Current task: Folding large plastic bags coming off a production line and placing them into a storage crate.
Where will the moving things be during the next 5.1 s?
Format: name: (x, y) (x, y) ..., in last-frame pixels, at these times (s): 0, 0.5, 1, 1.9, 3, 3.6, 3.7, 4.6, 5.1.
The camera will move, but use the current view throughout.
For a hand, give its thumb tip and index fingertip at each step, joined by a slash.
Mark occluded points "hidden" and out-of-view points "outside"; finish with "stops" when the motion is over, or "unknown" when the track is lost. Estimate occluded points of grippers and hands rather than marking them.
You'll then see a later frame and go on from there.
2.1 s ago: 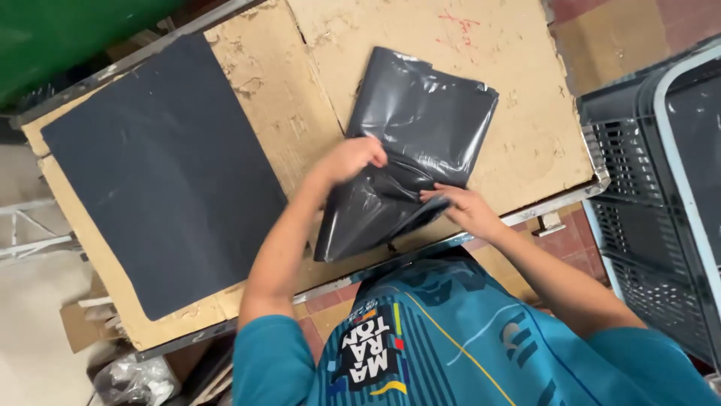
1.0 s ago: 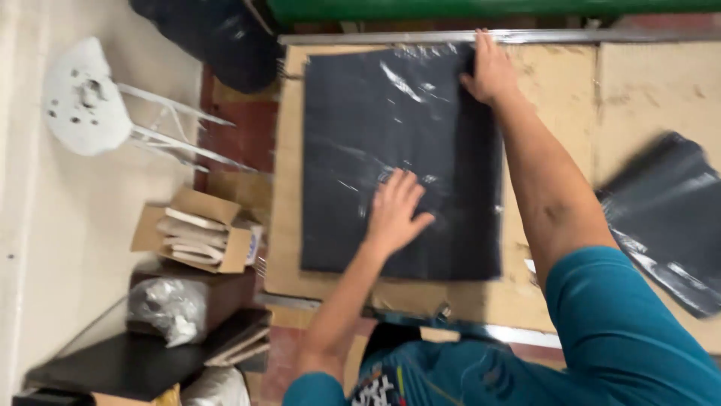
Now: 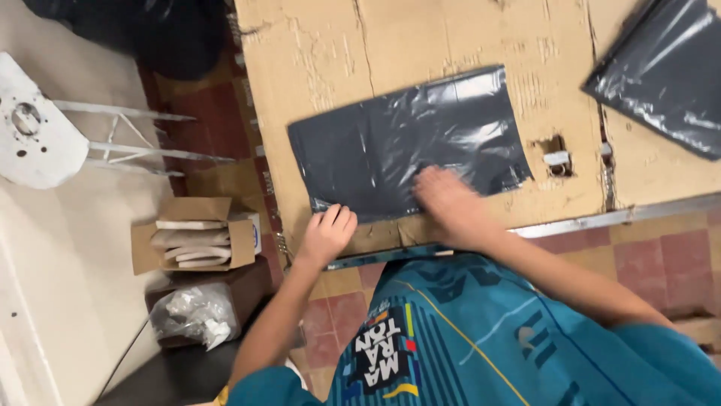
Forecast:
black plastic bag: (667, 70) (667, 70) (667, 70) (644, 79) outside outside outside hidden hidden
black plastic bag: (408, 144) (442, 146) (447, 147) outside outside outside outside hidden hidden
left hand: (352, 220)/(352, 215) (378, 116)/(391, 141) (390, 142)/(368, 143) (661, 44)/(632, 43) outside outside outside outside/(432, 10) outside
right hand: (432, 227)/(417, 188) (474, 193)/(465, 196) (475, 178)/(468, 183) outside outside outside outside outside outside

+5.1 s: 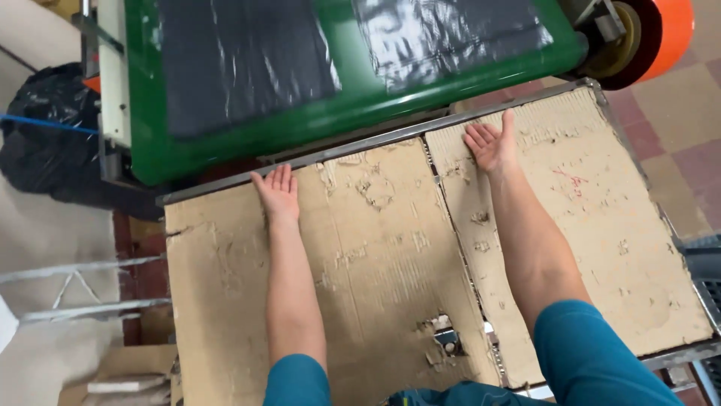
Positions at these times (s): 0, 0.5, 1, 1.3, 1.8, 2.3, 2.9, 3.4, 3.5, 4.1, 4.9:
black plastic bag: (246, 59) (252, 145) (309, 363) outside (304, 294) (296, 288) (306, 292) (309, 334) (307, 333) (314, 349) (316, 332)
black plastic bag: (451, 34) (465, 116) (529, 254) (516, 245) stops
left hand: (247, 171)/(272, 169) (252, 257)/(262, 251) outside outside (234, 350)/(204, 329) outside (322, 324)/(306, 295) (190, 293)/(246, 284) (190, 301)/(231, 293) (305, 333)/(286, 307) outside
right hand: (512, 107)/(485, 126) (526, 187)/(524, 188) outside outside (363, 277)/(374, 262) (401, 341)/(407, 329) (327, 201)/(326, 171) (341, 297)/(338, 294) (371, 337)/(360, 334) (277, 381)/(279, 335) (342, 405)/(342, 359)

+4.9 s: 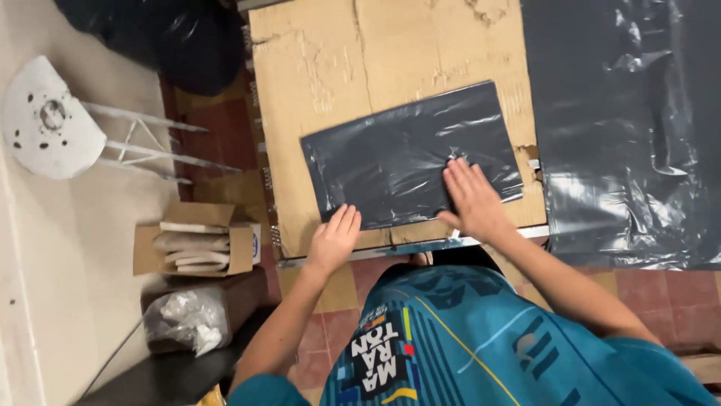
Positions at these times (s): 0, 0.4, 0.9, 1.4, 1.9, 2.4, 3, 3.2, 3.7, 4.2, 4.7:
black plastic bag: (411, 156) (420, 193) (384, 181) stops
black plastic bag: (625, 124) (625, 124) (626, 136) (589, 121) (590, 125) (642, 148) (571, 90) (564, 94) (575, 92) (604, 140) (588, 135)
left hand: (360, 229)/(359, 215) (393, 171)/(402, 198) (341, 183)/(328, 177) (585, 267)/(620, 219) (560, 245)/(613, 215) (670, 304)/(682, 302) outside (540, 11)/(520, 16) (672, 45)/(677, 12) (543, 32)/(598, 31) (544, 165)/(527, 129)
right hand: (436, 217)/(445, 171) (451, 243)/(441, 243) (616, 202)/(619, 193) outside outside outside outside (716, 1)/outside outside outside outside

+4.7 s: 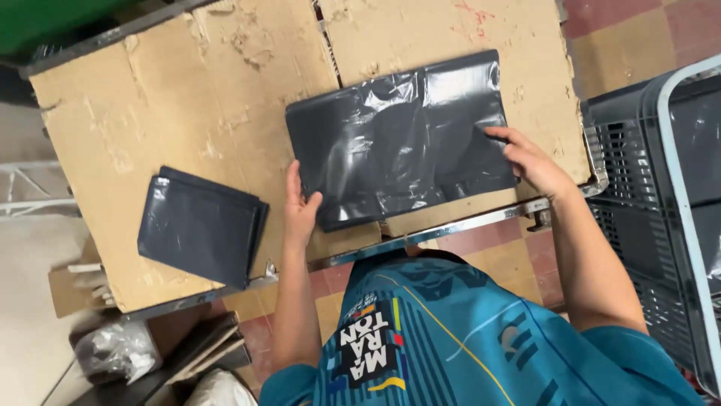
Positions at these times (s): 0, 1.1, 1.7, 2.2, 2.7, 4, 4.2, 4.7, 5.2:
black plastic bag: (202, 227) (202, 227) (202, 227) (202, 227) (202, 227) (202, 225) (202, 219) (216, 225) (489, 219)
black plastic bag: (400, 141) (412, 148) (443, 146) (455, 149) (257, 212) (171, 238) (172, 229) (201, 231) (513, 249)
left hand: (317, 196)/(291, 165) (358, 227)/(359, 228) (369, 122)/(399, 141) (401, 137)/(391, 132) (186, 255)/(157, 260) (140, 234)/(105, 220) (177, 224)/(133, 205) (186, 191)/(171, 173) (498, 220)/(468, 149)
right hand: (504, 146)/(484, 127) (410, 217)/(395, 195) (477, 181)/(474, 193) (480, 181)/(482, 181) (324, 202)/(329, 186) (221, 250)/(215, 225) (188, 289)/(176, 243) (205, 263)/(209, 209) (546, 238)/(555, 222)

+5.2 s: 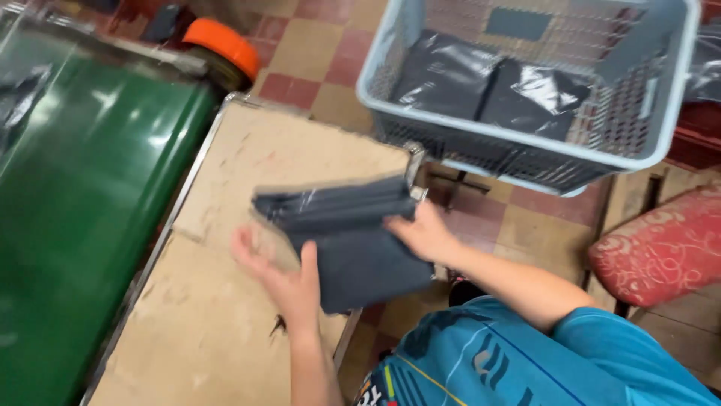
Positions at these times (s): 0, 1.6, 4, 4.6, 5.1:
black plastic bag: (351, 239) (522, 125) hidden hidden hidden
black plastic bag: (351, 242) (534, 107) hidden hidden hidden
black plastic bag: hidden hidden outside outside (34, 212)
left hand: (310, 241)/(234, 234) (525, 155)/(512, 156) (250, 375)/(255, 375) (128, 331)/(140, 329) (87, 365)/(107, 353)
right hand: (374, 216)/(374, 203) (521, 97)/(521, 61) (302, 235)/(314, 230) (207, 181)/(213, 194) (175, 188)/(190, 194)

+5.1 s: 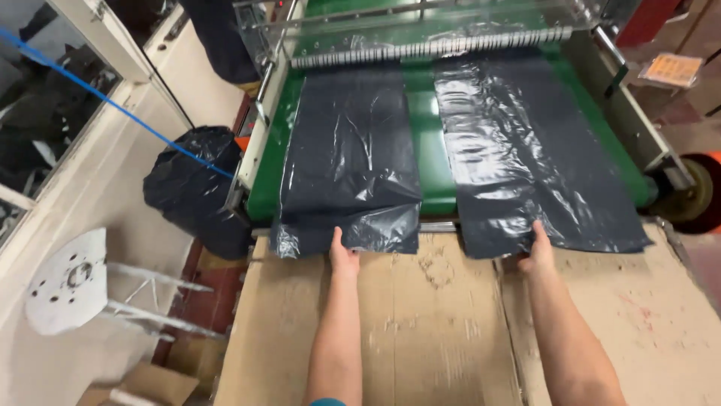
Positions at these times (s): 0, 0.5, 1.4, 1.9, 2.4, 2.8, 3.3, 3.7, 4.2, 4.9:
black plastic bag: (351, 158) hidden outside outside outside outside outside outside (227, 312) outside
black plastic bag: (530, 152) (563, 302) (581, 315) stops
left hand: (339, 221)/(345, 225) (306, 389)/(324, 369) outside outside outside outside outside (272, 312)/(270, 291) (290, 309)/(276, 288) (251, 340)/(279, 342)
right hand: (534, 213)/(523, 223) outside outside outside outside outside outside (423, 283)/(429, 281) (390, 265)/(416, 250) (416, 399)/(418, 388)

